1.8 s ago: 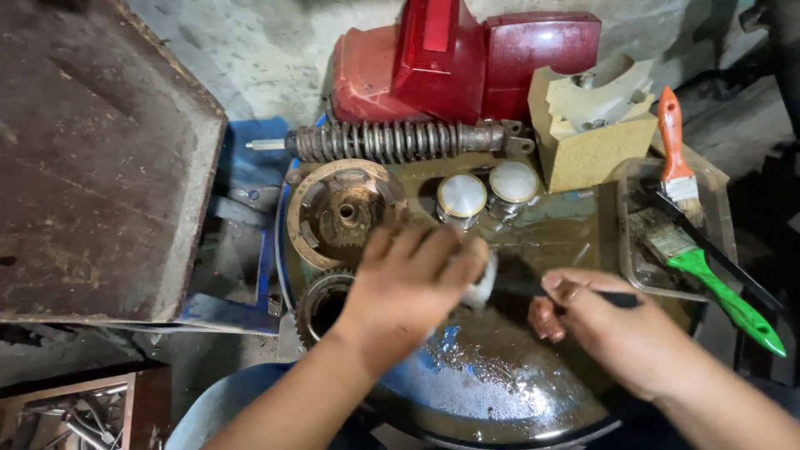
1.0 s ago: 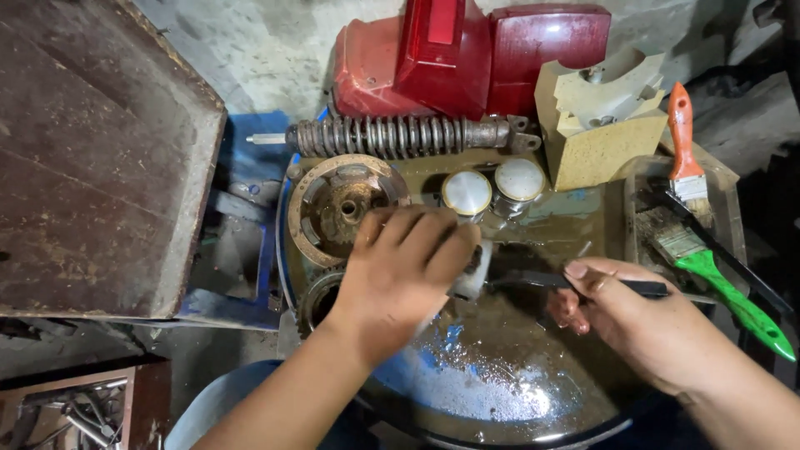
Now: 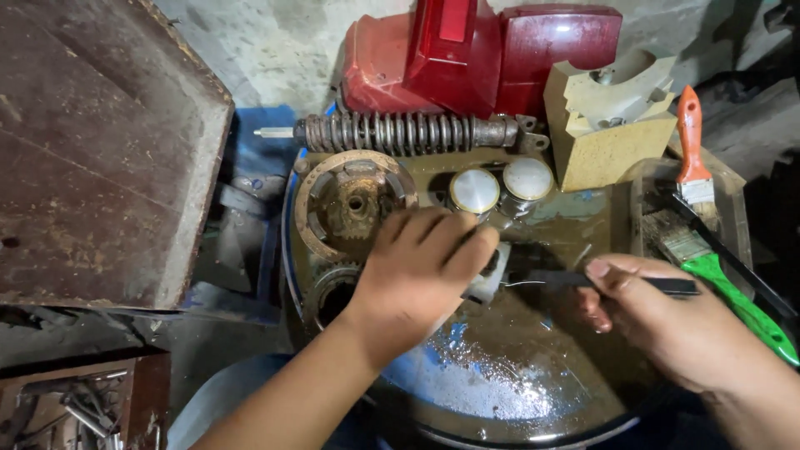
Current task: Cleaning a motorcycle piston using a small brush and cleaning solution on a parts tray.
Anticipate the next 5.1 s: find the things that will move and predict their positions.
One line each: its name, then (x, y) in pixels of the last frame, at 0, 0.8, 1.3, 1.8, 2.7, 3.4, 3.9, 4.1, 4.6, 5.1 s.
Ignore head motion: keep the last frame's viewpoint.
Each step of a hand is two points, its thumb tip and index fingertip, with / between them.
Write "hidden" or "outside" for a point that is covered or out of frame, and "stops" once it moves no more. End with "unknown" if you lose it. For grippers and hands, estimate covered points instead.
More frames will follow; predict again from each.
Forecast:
grey metal piston with skirt ports: (482, 273) (502, 283) (475, 311) (483, 310) (481, 330) (477, 328) (476, 325) (469, 318) (466, 314) (469, 322)
small black cleaning brush: (598, 283) (603, 307) (565, 328) (572, 322) (609, 310) (595, 313) (580, 315) (584, 315) (616, 303) (569, 324)
left hand: (467, 251)/(487, 237) (526, 293)/(509, 235) (452, 275)/(446, 249) (448, 294)/(463, 276) (503, 329)/(479, 305) (496, 329)/(476, 306) (492, 328)/(469, 304) (484, 322)/(458, 299) (485, 318)/(457, 294) (489, 323)/(464, 298)
right hand: (595, 269)/(592, 314) (588, 292)/(550, 289) (553, 320)/(528, 313) (562, 319)/(562, 326) (605, 308)/(590, 326) (587, 297)/(590, 343) (572, 299)/(580, 343) (588, 301)/(571, 323) (605, 285)/(610, 338) (557, 316)/(566, 352)

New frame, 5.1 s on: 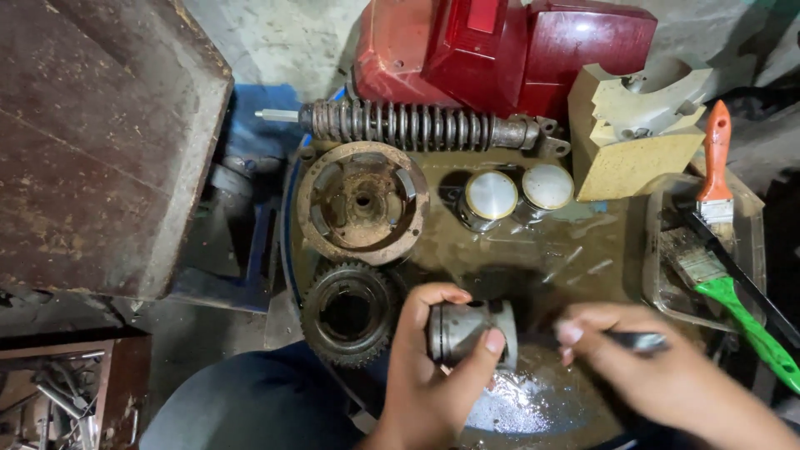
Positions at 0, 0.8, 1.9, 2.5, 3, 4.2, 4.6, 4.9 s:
grey metal piston with skirt ports: (472, 334) (468, 338) (475, 343) (483, 346) (471, 337) (475, 356) stops
small black cleaning brush: (572, 339) (565, 346) (572, 353) (622, 332) (589, 344) (565, 350) (586, 339) (608, 361)
left hand: (494, 337)/(468, 308) (488, 336)/(470, 309) (485, 335)/(475, 315) (470, 325)/(472, 313) (456, 321)/(463, 308) (466, 340)/(476, 323) (460, 324)/(463, 318) (449, 307)/(448, 311)
right hand: (561, 331)/(567, 367) (551, 338)/(563, 376) (552, 335)/(576, 371) (609, 316)/(603, 343) (567, 339)/(574, 374) (548, 333)/(602, 365) (570, 322)/(573, 347) (604, 355)/(553, 373)

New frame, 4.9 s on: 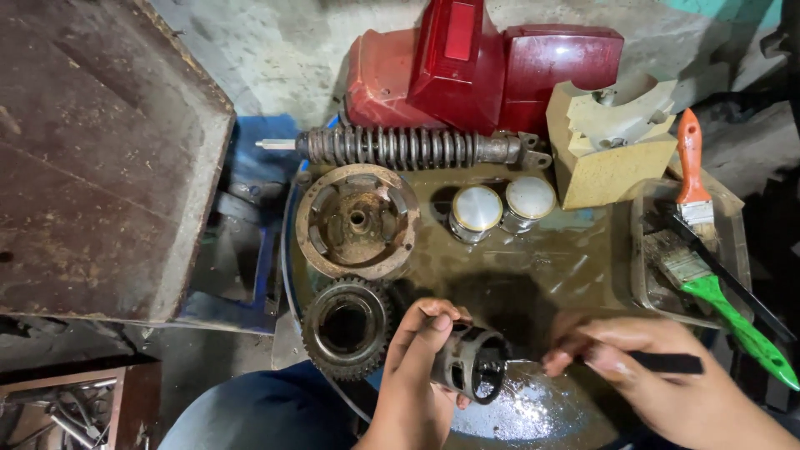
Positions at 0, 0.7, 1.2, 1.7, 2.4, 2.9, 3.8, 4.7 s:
grey metal piston with skirt ports: (470, 363) (475, 373) (475, 379) (471, 367) (452, 344) (455, 347) (464, 354) (457, 338)
small black cleaning brush: (598, 360) (603, 379) (589, 399) (576, 403) (589, 394) (567, 399) (618, 394) (582, 404)
left hand: (446, 316)/(445, 319) (449, 318)/(470, 323) (451, 328)/(461, 338) (461, 330)/(468, 333) (441, 313)/(447, 316) (450, 320)/(450, 319) (449, 314)/(455, 318) (439, 298)/(444, 308)
right hand: (591, 353)/(548, 375) (726, 444)/(612, 393) (695, 449)/(603, 418) (610, 449)/(551, 398) (586, 402)/(534, 378) (567, 406)/(551, 399) (628, 385)/(557, 380) (582, 402)/(526, 376)

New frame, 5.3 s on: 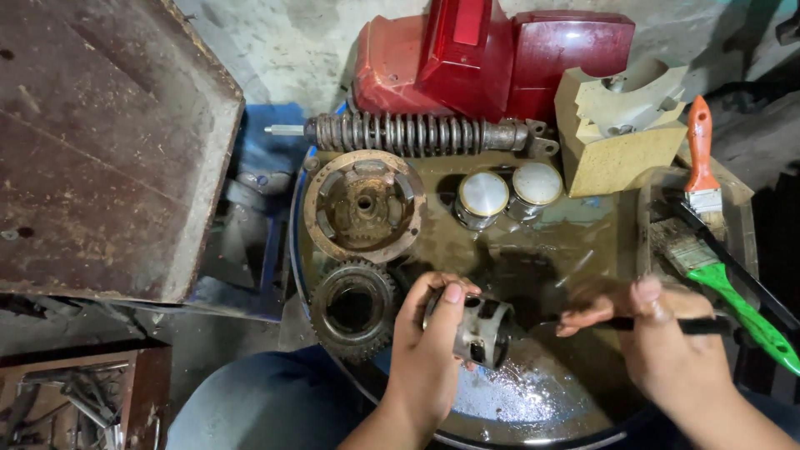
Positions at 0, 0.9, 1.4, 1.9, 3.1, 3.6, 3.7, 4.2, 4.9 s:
small black cleaning brush: (622, 324) (592, 339) (614, 342) (559, 388) (613, 362) (588, 372) (577, 380) (609, 339) (566, 389)
right hand: (639, 289)/(575, 319) (607, 308)/(545, 336) (609, 321)/(565, 333) (533, 383)/(515, 370) (605, 340)/(556, 354) (576, 354)/(537, 356) (564, 364)/(539, 363) (609, 297)/(568, 327) (549, 379)/(526, 369)

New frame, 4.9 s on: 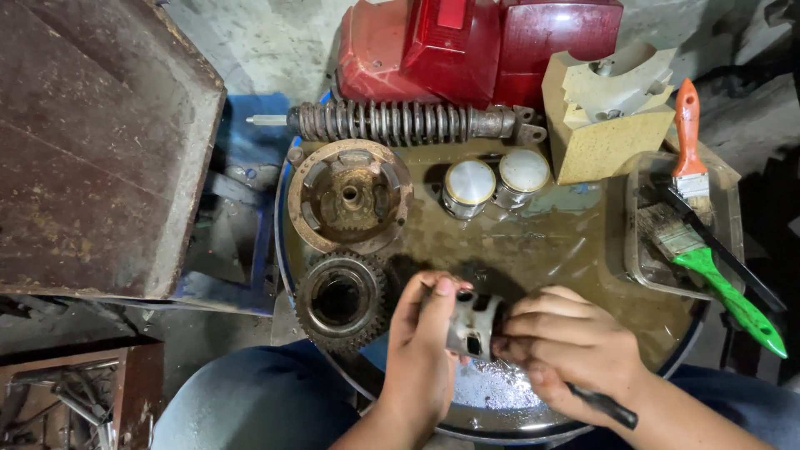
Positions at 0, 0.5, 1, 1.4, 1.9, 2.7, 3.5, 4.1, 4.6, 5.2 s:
grey metal piston with skirt ports: (469, 325) (469, 324) (465, 314) (464, 313) (469, 314) (468, 315) (462, 314) (463, 314) (468, 294) (488, 276)
small black cleaning brush: (550, 376) (594, 350) (590, 345) (583, 351) (571, 370) (575, 362) (596, 324) (557, 315) (603, 300) (641, 311)
left hand: (448, 284)/(456, 295) (443, 280)/(454, 292) (433, 275)/(444, 285) (433, 271)/(445, 282) (437, 269)/(451, 282) (438, 269)/(453, 283) (440, 271)/(453, 285) (451, 281)/(459, 288) (442, 292)/(455, 260) (449, 228)/(502, 275)
right hand: (532, 367)/(511, 358) (595, 324)/(533, 338) (560, 351)/(528, 338) (548, 349)/(557, 343) (528, 364)/(550, 356) (537, 363)/(547, 348) (564, 307)/(577, 343) (536, 294)/(534, 342) (605, 293)/(560, 298) (607, 310)/(607, 288)

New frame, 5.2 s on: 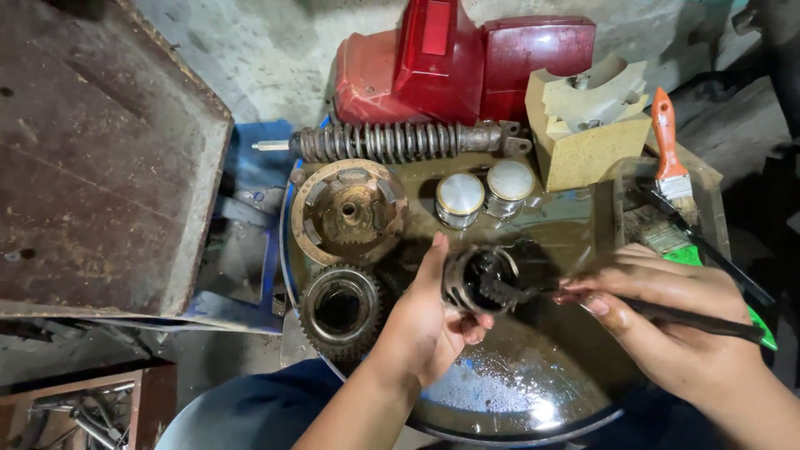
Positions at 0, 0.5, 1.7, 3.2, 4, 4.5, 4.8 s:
grey metal piston with skirt ports: (480, 280) (473, 286) (483, 291) (482, 294) (486, 294) stops
small black cleaning brush: (619, 304) (600, 307) (581, 317) (576, 299) (604, 294) (583, 309) (600, 303)
left hand: (441, 236)/(494, 279) (443, 245)/(480, 279) (451, 257)/(467, 261) (457, 259)/(478, 271) (460, 261)/(481, 272) (466, 266)/(485, 278) (463, 260)/(484, 272)
right hand: (588, 305)/(586, 285) (583, 304)/(557, 285) (563, 327)/(539, 305) (565, 301)/(546, 285) (595, 290)/(570, 283) (562, 305)/(537, 301) (588, 305)/(562, 291)

